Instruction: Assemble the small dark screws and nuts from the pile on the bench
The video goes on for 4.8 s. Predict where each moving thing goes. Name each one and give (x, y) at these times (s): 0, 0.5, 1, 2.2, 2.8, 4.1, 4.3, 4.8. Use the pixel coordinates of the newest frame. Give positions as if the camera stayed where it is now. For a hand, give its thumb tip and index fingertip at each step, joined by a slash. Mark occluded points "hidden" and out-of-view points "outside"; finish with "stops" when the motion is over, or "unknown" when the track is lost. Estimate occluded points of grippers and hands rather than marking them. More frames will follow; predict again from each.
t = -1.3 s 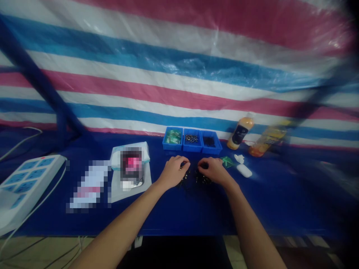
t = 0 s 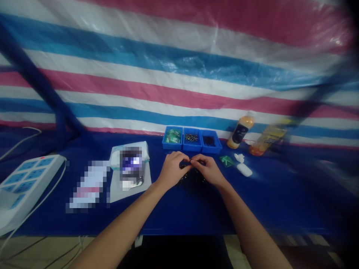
small dark screw: (190, 162) (191, 161) (202, 156) hidden hidden hidden hidden hidden
small dark screw: hidden hidden hidden hidden hidden (191, 161) (192, 161) (200, 153)
right hand: (193, 162)/(191, 164) (194, 159)/(193, 163) (202, 155)/(204, 164) (199, 166)/(197, 166) (203, 156)/(206, 163) (194, 164)/(190, 164) (194, 162)/(192, 163) (201, 153)/(202, 145)

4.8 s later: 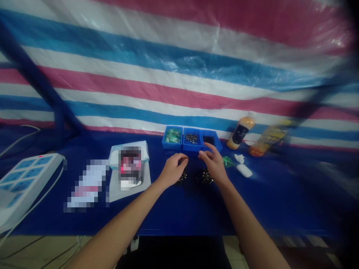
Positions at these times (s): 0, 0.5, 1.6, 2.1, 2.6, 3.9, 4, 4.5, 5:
right hand: (201, 153)/(202, 145) (193, 169)/(192, 169) (202, 175)/(199, 173) (199, 175)/(195, 173) (197, 173)/(195, 173) (194, 159)/(191, 161) stops

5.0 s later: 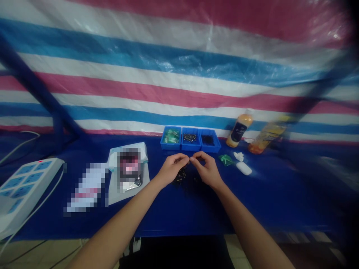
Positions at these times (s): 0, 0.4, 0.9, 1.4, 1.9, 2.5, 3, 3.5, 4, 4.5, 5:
left hand: (189, 158)/(190, 162) (188, 159)/(188, 158) (180, 152)/(185, 155) (181, 155)/(183, 156) (179, 151)/(183, 157) (187, 161)/(189, 158) (188, 162)/(190, 158) (179, 165)/(183, 164) (175, 164)/(181, 166) (177, 164)/(182, 164) (179, 164)/(187, 163)
right hand: (192, 159)/(191, 161) (191, 159)/(189, 162) (196, 154)/(195, 160) (200, 159)/(197, 159) (188, 174)/(187, 173) (193, 161)/(191, 159) (194, 157)/(194, 164) (198, 157)/(198, 157) (186, 172)/(181, 170) (190, 169)/(184, 171) (192, 170)/(186, 172)

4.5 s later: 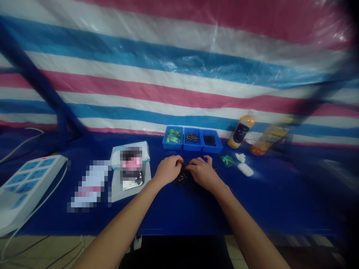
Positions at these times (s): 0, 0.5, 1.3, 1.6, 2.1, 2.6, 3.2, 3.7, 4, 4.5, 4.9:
small dark screw: hidden hidden hidden hidden hidden (194, 163) (193, 160) (204, 152) hidden hidden hidden
left hand: (178, 163)/(184, 164) (181, 164)/(189, 163) (182, 164)/(187, 163) (182, 164)/(187, 163) (183, 164)/(188, 162) (192, 164)/(192, 163) (190, 161)/(192, 160) (185, 156)/(188, 157) (184, 160)/(187, 159) (190, 161)/(190, 163) (189, 161)/(190, 165)
right hand: (192, 169)/(186, 171) (194, 170)/(187, 172) (194, 171)/(189, 173) (194, 170)/(189, 173) (196, 168)/(191, 170) (196, 167)/(195, 165) (194, 159)/(195, 167) (204, 151)/(206, 155) (196, 169)/(194, 168) (194, 165)/(192, 165) (194, 162)/(191, 161)

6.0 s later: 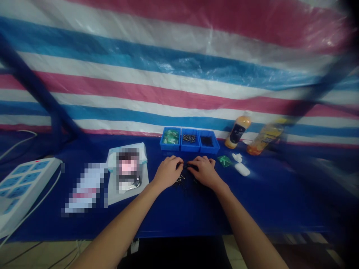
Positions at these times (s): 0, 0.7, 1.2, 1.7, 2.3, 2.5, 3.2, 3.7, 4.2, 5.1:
small dark screw: hidden hidden hidden hidden hidden hidden (188, 160) (194, 156) hidden hidden
right hand: (190, 168)/(188, 165) (188, 163)/(188, 160) (191, 158)/(192, 166) (192, 163)/(192, 160) (190, 168)/(189, 167) (189, 168)/(189, 166) (192, 160)/(192, 166) (195, 158)/(194, 155) (195, 169)/(194, 166) (188, 167)/(188, 163)

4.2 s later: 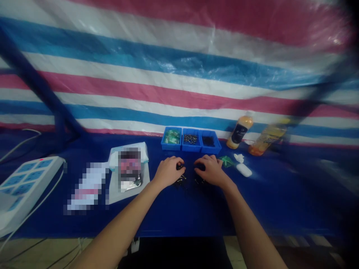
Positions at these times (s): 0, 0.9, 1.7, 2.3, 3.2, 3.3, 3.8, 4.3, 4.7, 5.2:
small dark screw: hidden (188, 165) (191, 160) (200, 152) hidden hidden hidden hidden hidden hidden
small dark screw: hidden hidden hidden hidden hidden hidden hidden hidden (190, 163) (202, 154)
left hand: (184, 168)/(184, 165) (188, 162)/(186, 168) (188, 160)/(190, 161) (186, 160)/(188, 161) (184, 161)/(186, 162) (185, 161)/(186, 162) (186, 161)/(187, 163) (187, 161)/(187, 163) (188, 161)/(189, 166) (186, 158)/(189, 159)
right hand: (195, 169)/(195, 166) (189, 167)/(188, 163) (193, 159)/(194, 167) (201, 154)/(201, 150) (197, 167)/(194, 169) (196, 169)/(193, 169) (195, 166)/(193, 167) (194, 165)/(192, 165) (191, 164)/(192, 160) (202, 152)/(202, 158)

